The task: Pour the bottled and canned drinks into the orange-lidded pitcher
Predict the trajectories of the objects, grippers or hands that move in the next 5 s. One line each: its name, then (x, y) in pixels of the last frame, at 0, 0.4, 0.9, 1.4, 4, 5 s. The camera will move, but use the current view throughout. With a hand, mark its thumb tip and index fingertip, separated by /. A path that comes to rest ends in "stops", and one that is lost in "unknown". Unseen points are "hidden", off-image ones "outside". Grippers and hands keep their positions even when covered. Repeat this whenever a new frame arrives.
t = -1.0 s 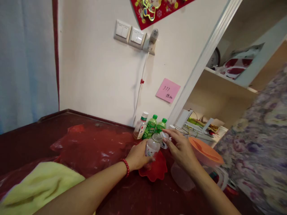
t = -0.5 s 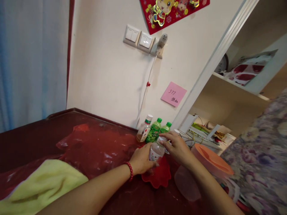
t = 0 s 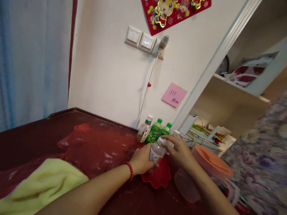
small clear bottle with white and pink label: (157, 152) (157, 152) (156, 153) (161, 151) (153, 134) (153, 134)
white bottle cap: (162, 140) (162, 141) (161, 141) (164, 139) (144, 118) (144, 118)
red scalloped plate: (157, 174) (157, 174) (157, 174) (157, 174) (153, 167) (160, 170)
left hand: (158, 166)/(155, 148) (158, 165)/(155, 148) (157, 165)/(155, 149) (156, 161)/(155, 145) (128, 170)/(133, 156) outside/(216, 116)
right hand: (163, 142)/(160, 138) (163, 140)/(161, 139) (160, 141)/(161, 141) (174, 158)/(172, 153) (163, 186)/(154, 175) unknown

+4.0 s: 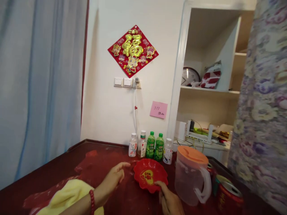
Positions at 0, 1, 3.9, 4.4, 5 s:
clear plastic pitcher: (189, 179) (189, 179) (200, 191) (200, 188) (195, 180)
orange pitcher lid: (192, 155) (192, 155) (200, 168) (202, 169) (203, 164)
left hand: (124, 175)/(130, 166) (140, 162)/(135, 126) outside/(191, 161) (219, 214)/(196, 161) (219, 193)/(204, 161)

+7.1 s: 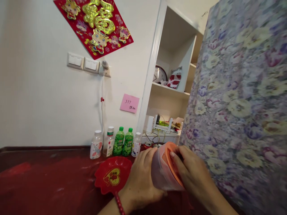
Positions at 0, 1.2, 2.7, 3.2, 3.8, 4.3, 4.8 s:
clear plastic pitcher: (161, 176) (157, 182) (153, 183) (159, 173) (158, 185) (156, 187) (153, 183)
orange pitcher lid: (174, 162) (162, 159) (157, 158) (168, 159) (162, 163) (159, 160) (156, 157)
left hand: (165, 192)/(158, 149) (162, 191)/(155, 153) (161, 189)/(150, 154) (168, 199)/(151, 149) (165, 193)/(156, 155) (163, 192)/(153, 153) (159, 189)/(153, 150)
right hand: (172, 152)/(173, 160) (160, 155)/(164, 159) (158, 158)/(157, 160) (167, 156)/(163, 156) (160, 160)/(162, 162) (158, 157)/(160, 159) (155, 154)/(158, 156)

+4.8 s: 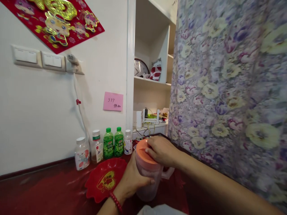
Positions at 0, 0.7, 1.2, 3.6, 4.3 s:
clear plastic pitcher: (148, 177) (147, 178) (144, 182) (145, 168) (148, 165)
orange pitcher lid: (148, 152) (147, 150) (147, 152) (192, 176) (197, 189)
left hand: (154, 181)/(144, 145) (157, 180)/(141, 143) (148, 184)/(141, 143) (150, 169)/(137, 142) (156, 166)/(137, 139)
right hand: (146, 149)/(150, 150) (145, 148)/(149, 150) (153, 158)/(144, 148) (196, 174)/(194, 175) (203, 172)/(203, 175)

